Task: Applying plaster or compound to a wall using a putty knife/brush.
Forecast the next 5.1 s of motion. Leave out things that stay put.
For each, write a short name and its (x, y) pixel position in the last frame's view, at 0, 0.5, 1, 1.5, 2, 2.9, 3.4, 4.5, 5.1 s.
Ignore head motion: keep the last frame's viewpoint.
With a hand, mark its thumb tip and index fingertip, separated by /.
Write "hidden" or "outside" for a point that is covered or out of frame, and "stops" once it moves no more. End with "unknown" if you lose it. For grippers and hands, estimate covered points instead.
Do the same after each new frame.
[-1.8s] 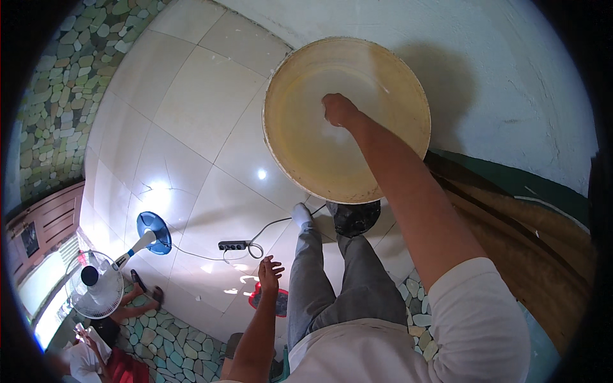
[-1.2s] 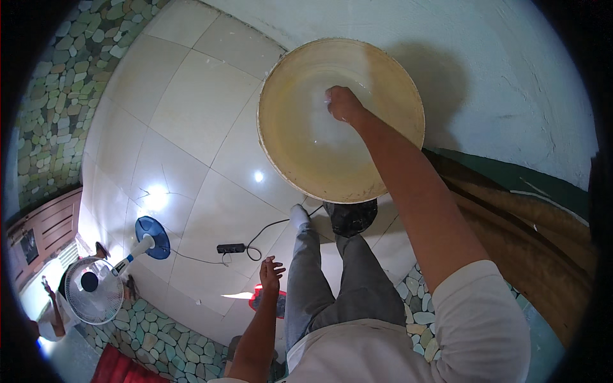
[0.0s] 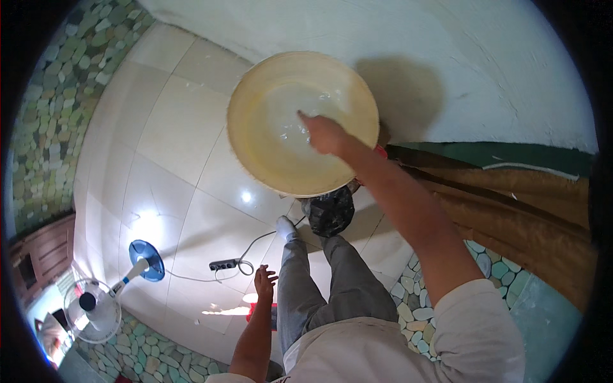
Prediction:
red plastic tub of plaster: (381, 153) (381, 153) (381, 153) (362, 166) (361, 170) (338, 226) (333, 239) (343, 240) (321, 247)
red plastic putty scraper: hidden (353, 134) (353, 134) (353, 134) (353, 134) (353, 134) (353, 134) (376, 122) (445, 146)
left hand: (261, 266)/(268, 266) (265, 264)/(270, 265) (354, 205)/(352, 200) (345, 164)/(343, 155) (343, 165)/(344, 168) (314, 208)/(337, 206) (309, 220)/(338, 219) (320, 221)/(346, 217) (278, 236)/(307, 210)
right hand: (312, 135)/(304, 124) (289, 149)/(286, 147) (349, 143)/(345, 131) (367, 178)/(369, 178) (373, 180)/(377, 179) (364, 174)/(367, 170) (333, 142)/(330, 133) (379, 122)/(380, 115) (443, 142)/(436, 132)

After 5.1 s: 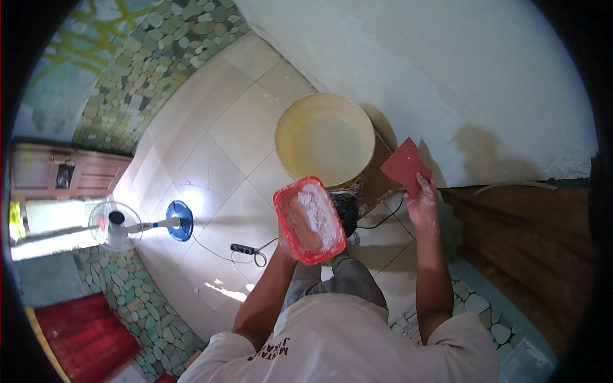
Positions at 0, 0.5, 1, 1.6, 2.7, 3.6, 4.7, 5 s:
red plastic tub of plaster: (309, 220) (249, 213) (195, 221) (173, 196) (143, 119) (143, 59) (159, 23) (165, 19)
red plastic putty scraper: (406, 167) (200, 242) (140, 237) (130, 203) (105, 116) (124, 50) (139, 15) (140, 12)
left hand: (286, 204)/(311, 197) (211, 207)/(251, 187) (167, 220)/(193, 199) (149, 201)/(171, 177) (128, 127)/(143, 109) (131, 67)/(146, 50) (150, 23)/(164, 15) (156, 18)/(173, 12)
right hand: (422, 173)/(422, 167) (245, 233)/(245, 220) (179, 229)/(177, 219) (161, 199)/(160, 192) (130, 113)/(129, 112) (140, 54)/(140, 52) (153, 19)/(153, 17) (153, 18)/(154, 14)

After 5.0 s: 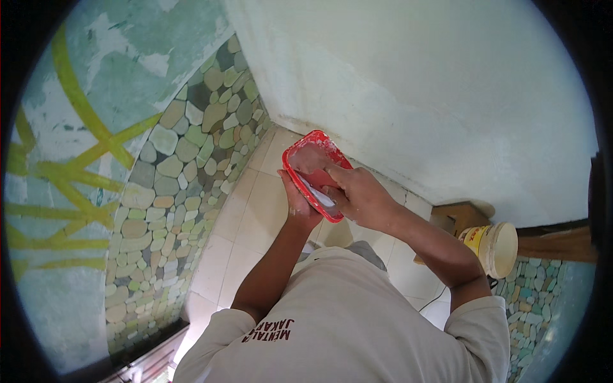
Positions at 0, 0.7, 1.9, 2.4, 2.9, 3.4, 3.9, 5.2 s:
red plastic tub of plaster: (317, 175) (356, 137) (340, 80) (334, 81) (333, 83) (336, 91) (338, 92) (338, 87)
red plastic putty scraper: (322, 179) (375, 126) (343, 70) (338, 64) (340, 72) (335, 76) (334, 75) (342, 75)
left hand: (276, 170)/(314, 152) (320, 122)/(354, 118) (316, 63)/(350, 67) (309, 63)/(342, 69) (313, 64)/(343, 71) (320, 68)/(349, 80) (320, 69)/(348, 79) (323, 63)/(355, 77)
right hand: (330, 186)/(328, 176) (382, 140)/(382, 132) (348, 84)/(352, 79) (339, 80)/(345, 77) (339, 86)/(343, 83) (338, 94)/(339, 86) (334, 92)/(338, 85) (342, 88)/(348, 82)

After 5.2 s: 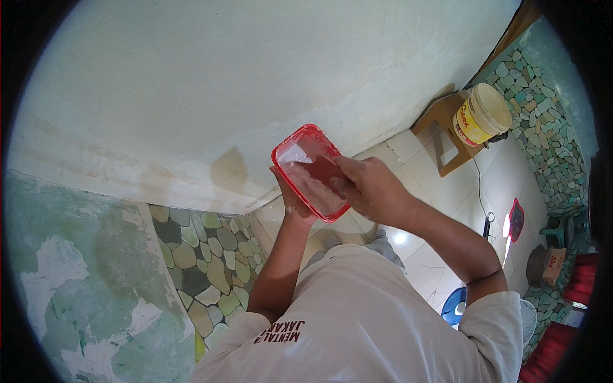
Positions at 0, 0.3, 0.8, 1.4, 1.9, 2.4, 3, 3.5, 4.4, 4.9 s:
red plastic tub of plaster: (312, 172) (320, 170) (322, 170) (314, 180) (336, 178) (378, 175) (408, 183) (411, 188) (412, 183) (412, 183)
red plastic putty scraper: (321, 170) (320, 160) (323, 178) (323, 187) (344, 173) (400, 174) (428, 166) (440, 182) (431, 164) (430, 176)
left hand: (271, 165)/(313, 146) (276, 167)/(314, 146) (277, 172)/(310, 151) (270, 184)/(310, 157) (292, 184)/(321, 156) (341, 179)/(371, 153) (379, 188)/(399, 158) (381, 199)/(398, 169) (379, 193)/(396, 163) (377, 191)/(396, 164)
right hand: (339, 185)/(334, 172) (339, 178)/(335, 164) (335, 188)/(336, 182) (342, 192)/(334, 181) (369, 188)/(369, 181) (416, 186)/(416, 182) (439, 181)/(438, 174) (453, 201)/(452, 192) (445, 181)/(443, 173) (442, 188)/(440, 181)

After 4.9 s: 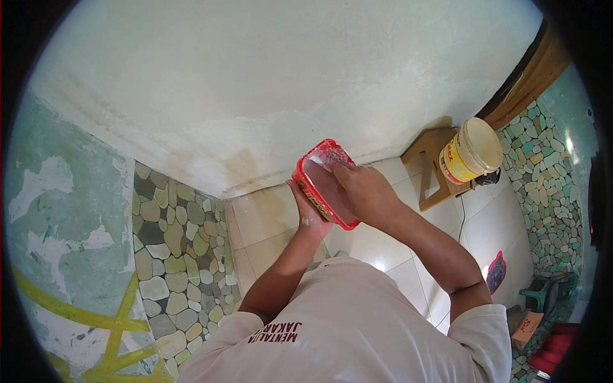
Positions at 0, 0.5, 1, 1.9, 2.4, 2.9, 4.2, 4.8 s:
red plastic tub of plaster: (329, 184) (324, 186) (326, 190) (279, 178) (242, 165) (224, 159) (244, 166) (286, 176)
red plastic putty scraper: (332, 174) (326, 186) (330, 183) (273, 163) (231, 162) (209, 162) (237, 153) (274, 170)
left hand: (285, 181)/(317, 163) (282, 182)/(321, 163) (282, 187)/(314, 166) (242, 177)/(275, 158) (211, 165)/(241, 147) (194, 161)/(223, 144) (215, 155)/(247, 144) (259, 161)/(291, 157)
right hand: (345, 189)/(345, 181) (346, 195)/(344, 187) (347, 199)/(346, 191) (285, 178)/(288, 170) (236, 165)/(242, 160) (215, 166)/(216, 158) (246, 166)/(247, 163) (282, 178)/(292, 181)

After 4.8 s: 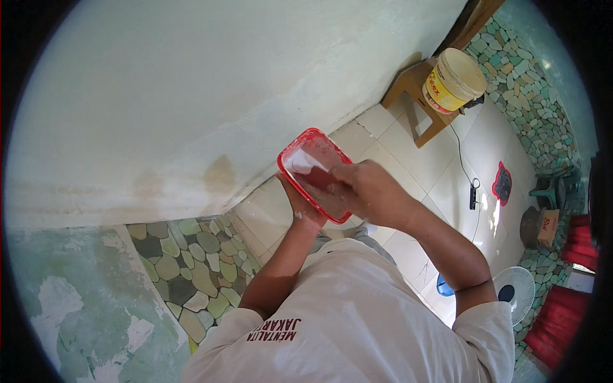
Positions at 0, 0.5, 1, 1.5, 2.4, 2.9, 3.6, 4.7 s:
red plastic tub of plaster: (317, 175) (406, 158) (444, 154) (459, 123) (464, 95) (461, 103) (382, 161) (235, 216)
red plastic putty scraper: (318, 179) (417, 155) (469, 145) (475, 119) (480, 87) (482, 90) (393, 149) (223, 202)
left hand: (281, 171)/(312, 152) (374, 153)/(398, 143) (422, 138)/(445, 136) (437, 105)/(455, 110) (451, 80)/(463, 84) (444, 92)/(454, 88) (352, 180)/(363, 139) (213, 234)/(212, 208)
right hand: (333, 185)/(343, 184) (428, 174)/(429, 170) (473, 160)/(473, 150) (480, 129)/(481, 128) (488, 101)/(487, 99) (489, 100)/(484, 95) (409, 154)/(403, 149) (241, 195)/(238, 193)

